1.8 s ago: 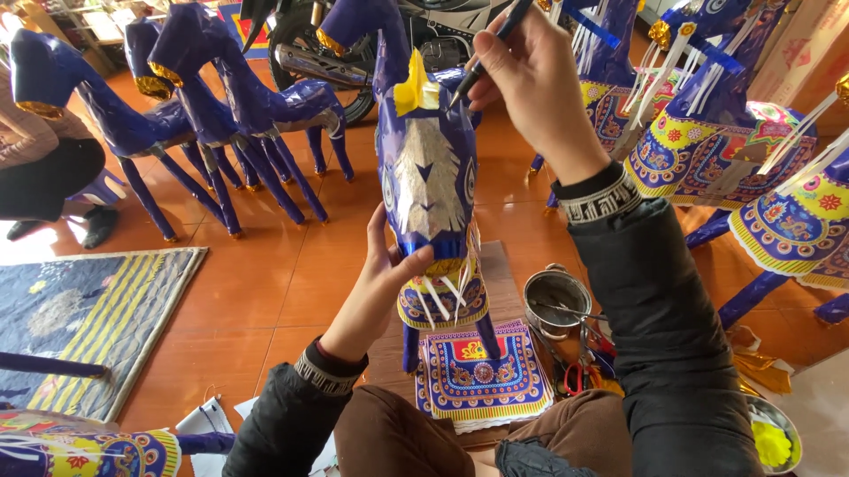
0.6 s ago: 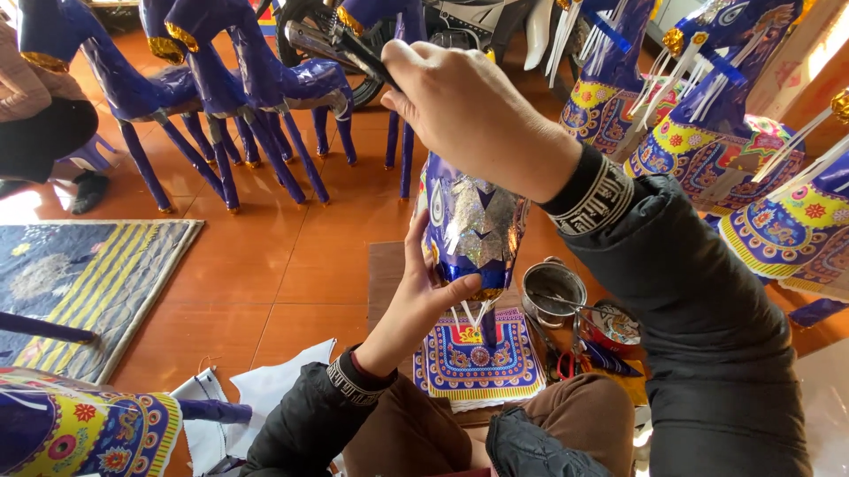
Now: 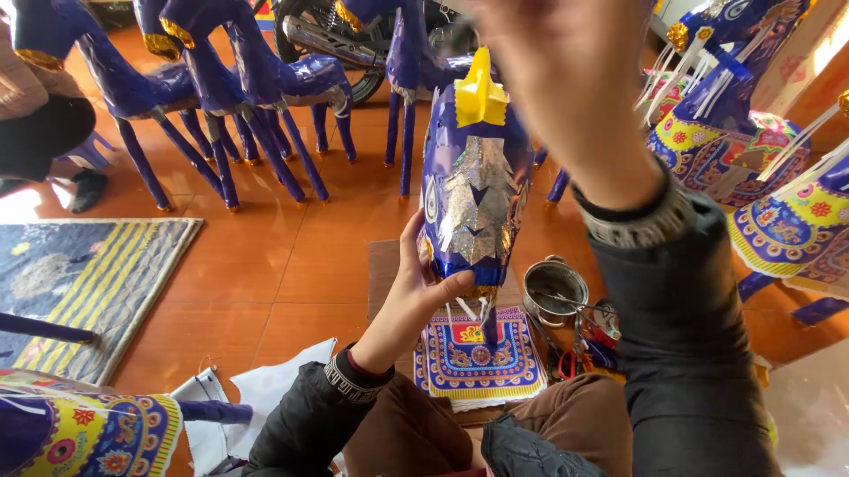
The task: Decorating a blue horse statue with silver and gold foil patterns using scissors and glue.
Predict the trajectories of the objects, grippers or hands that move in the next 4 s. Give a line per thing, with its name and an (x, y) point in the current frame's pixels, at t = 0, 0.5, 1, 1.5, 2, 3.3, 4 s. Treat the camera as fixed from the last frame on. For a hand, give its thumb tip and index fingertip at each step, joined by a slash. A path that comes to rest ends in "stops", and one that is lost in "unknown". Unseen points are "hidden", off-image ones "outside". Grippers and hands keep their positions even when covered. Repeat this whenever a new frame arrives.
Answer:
blue paper horse with silver foil face and yellow crest: (471, 219) (485, 219) (494, 217) (483, 203) (460, 217) (477, 225) (464, 210)
dark pen-like craft knife: (489, 58) (619, 61) (601, 51) (642, 58) (563, 263) hidden hidden
left hand: (468, 279)/(427, 207) (468, 283)/(428, 208) (468, 281)/(426, 209) (468, 256)/(422, 195) (410, 279)/(404, 205) (423, 331)/(403, 302) (439, 401)/(437, 390)
right hand: outside/(484, 13) (579, 71)/(598, 61) (572, 54)/(587, 50) (675, 59)/outside (558, 265)/(551, 255) (494, 340)/(496, 320) (552, 346)/(568, 332)

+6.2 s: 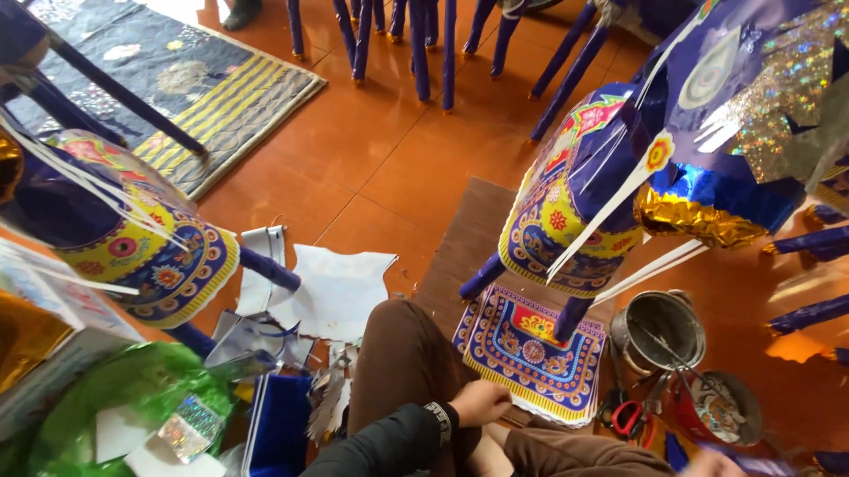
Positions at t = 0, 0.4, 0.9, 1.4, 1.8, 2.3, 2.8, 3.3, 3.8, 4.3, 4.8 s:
pointed blue foil ear piece: hidden (516, 368) (506, 358) (497, 350) (512, 362) (515, 352) (507, 365) (517, 367) (522, 383) (514, 408) (506, 411)
left hand: (506, 405)/(505, 405) (509, 378)/(512, 383) (515, 390)/(515, 388) (497, 360)/(493, 354) (507, 370)/(507, 369) (506, 354)/(511, 358) (500, 371)/(504, 371) (513, 373)/(515, 370) (521, 393)/(525, 392) (510, 410)/(513, 414) (495, 409)/(497, 412)
right hand: (690, 435)/(692, 442) (507, 391)/(504, 380) (519, 384)/(518, 381) (548, 380)/(549, 376) (518, 372)/(523, 366) (574, 364)/(582, 352) (616, 314)/(633, 311) (608, 354)/(615, 327) (549, 403)/(541, 388) (548, 414)/(552, 419) (577, 436)/(581, 445)

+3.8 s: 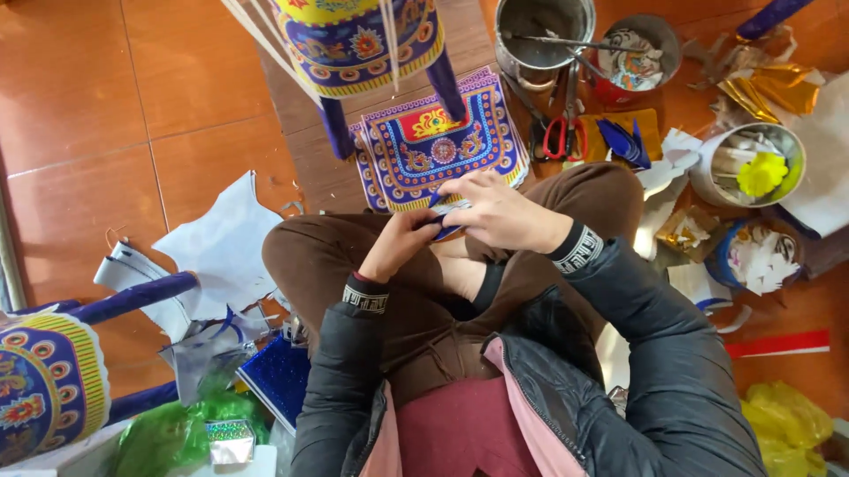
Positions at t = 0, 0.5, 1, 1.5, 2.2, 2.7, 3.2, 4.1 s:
pointed blue foil ear piece: (435, 220) (443, 248) (444, 249) (434, 229) (447, 225) (431, 213) (424, 223) (431, 215)
thin gold foil strip: hidden hidden hidden hidden (702, 211) (447, 200) (441, 208) (431, 219)
left hand: (440, 230)/(444, 224) (440, 253)/(445, 254) (433, 257)/(438, 256) (428, 241)/(440, 240) (443, 240)/(456, 237) (433, 220)/(449, 206) (421, 233)/(431, 225) (430, 231)/(432, 215)
right hand: (464, 225)/(444, 221) (463, 243)/(469, 245) (498, 242)/(506, 245) (699, 254)/(701, 252) (701, 216)/(717, 212) (456, 212)/(456, 188) (458, 208)/(442, 208) (432, 228)/(436, 221)

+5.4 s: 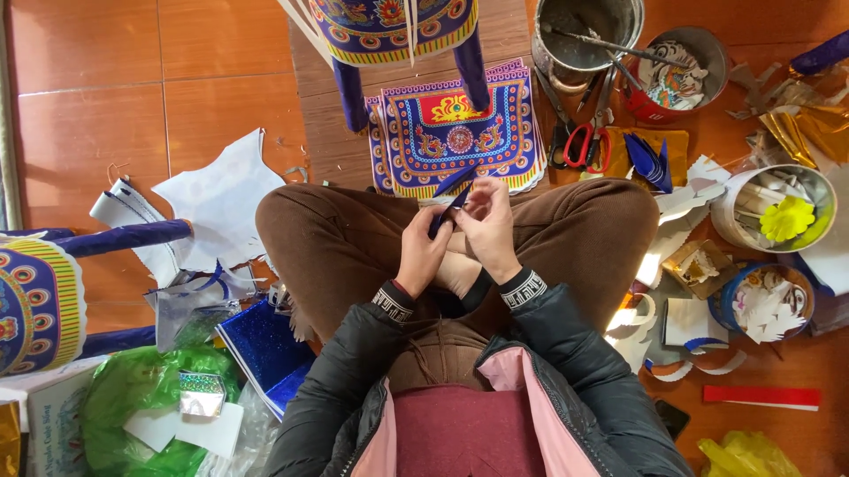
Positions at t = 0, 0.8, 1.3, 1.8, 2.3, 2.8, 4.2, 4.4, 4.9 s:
pointed blue foil ear piece: (447, 212) (446, 217) (447, 218) (425, 190) hidden hidden (427, 182) stops
pointed blue foil ear piece: (455, 180) (455, 180) (455, 180) (455, 180) (455, 180) (459, 208) (449, 245) (447, 239) (448, 218)
thin gold foil strip: (459, 208) (450, 214) (450, 215) (426, 189) hidden hidden hidden hidden hidden
left hand: (450, 224)/(450, 211) (446, 223)/(449, 222) (444, 223)/(448, 224) (417, 196)/(423, 187) (464, 216)/(465, 185) (472, 219)/(470, 187) (446, 245)/(449, 249) (441, 243)/(445, 245) (440, 228)/(446, 228)
right hand: (449, 210)/(473, 183) (450, 213)/(466, 172) (454, 214)/(466, 172) (484, 191)/(491, 165) (522, 91)/(533, 65) (523, 77)/(542, 50) (474, 248)/(475, 248) (479, 246)/(485, 246) (699, 264)/(703, 266)

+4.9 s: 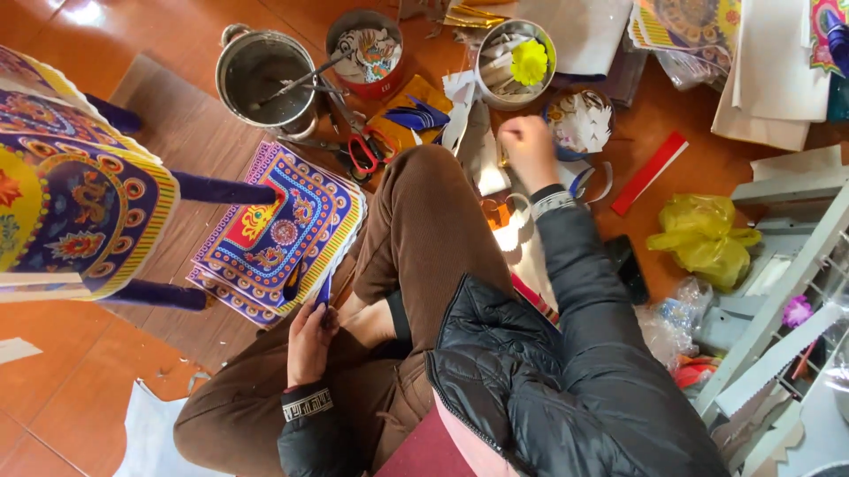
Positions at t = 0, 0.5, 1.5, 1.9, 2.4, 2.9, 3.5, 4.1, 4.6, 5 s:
pointed blue foil ear piece: (324, 293) (325, 289) (314, 293) (301, 297) (214, 373) (205, 381) (210, 365) (214, 350) (225, 346) (225, 344)
thin gold foil strip: hidden hidden hidden (490, 135) (314, 279) (307, 297) (299, 316) (303, 307) (302, 273) (299, 275)
left hand: (321, 307)/(326, 302) (323, 304)/(327, 297) (320, 303)/(325, 296) (319, 302)/(330, 294) (293, 313)/(314, 297) (285, 323)/(299, 316) (288, 325)/(283, 309) (293, 321)/(292, 304) (311, 312)/(303, 302) (306, 314)/(306, 305)
right hand: (497, 138)/(500, 135) (518, 150)/(524, 154) (512, 143)/(509, 139) (491, 144)/(487, 130) (317, 286)/(309, 283) (310, 292)/(301, 287) (303, 312)/(299, 308) (292, 301)/(296, 291) (291, 305)/(286, 274) (298, 308)/(288, 275)

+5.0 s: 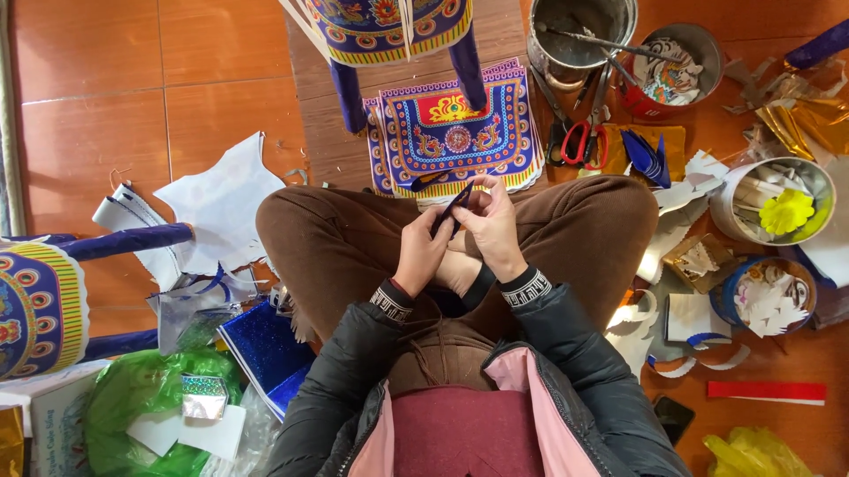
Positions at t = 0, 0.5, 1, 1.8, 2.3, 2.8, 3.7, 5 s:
pointed blue foil ear piece: (428, 180) (428, 180) (428, 180) (428, 180) (428, 180) (439, 173) (400, 152) (396, 155)
pointed blue foil ear piece: (451, 209) (447, 213) (445, 219) (464, 210) (424, 165) (426, 163) (383, 138) (378, 141)
thin gold foil strip: (478, 189) (473, 192) (451, 215) (436, 181) (428, 162) (429, 160) hidden hidden
long dark glue stick: (613, 45) (613, 45) (613, 45) (611, 44) (609, 44) (553, 90) (464, 189) (463, 191)
left hand: (450, 221)/(456, 215) (443, 223)/(450, 219) (438, 233)/(448, 227) (445, 232)/(461, 229) (425, 198)/(433, 191) (429, 201)/(430, 194) (401, 161)/(403, 167) (389, 167)/(393, 174)
right hand: (449, 210)/(470, 180) (456, 204)/(475, 177) (456, 202)/(470, 181) (485, 180)/(487, 169) (644, 52)/(649, 51) (562, 125)/(568, 100) (495, 215)/(484, 203) (487, 206)/(480, 196)

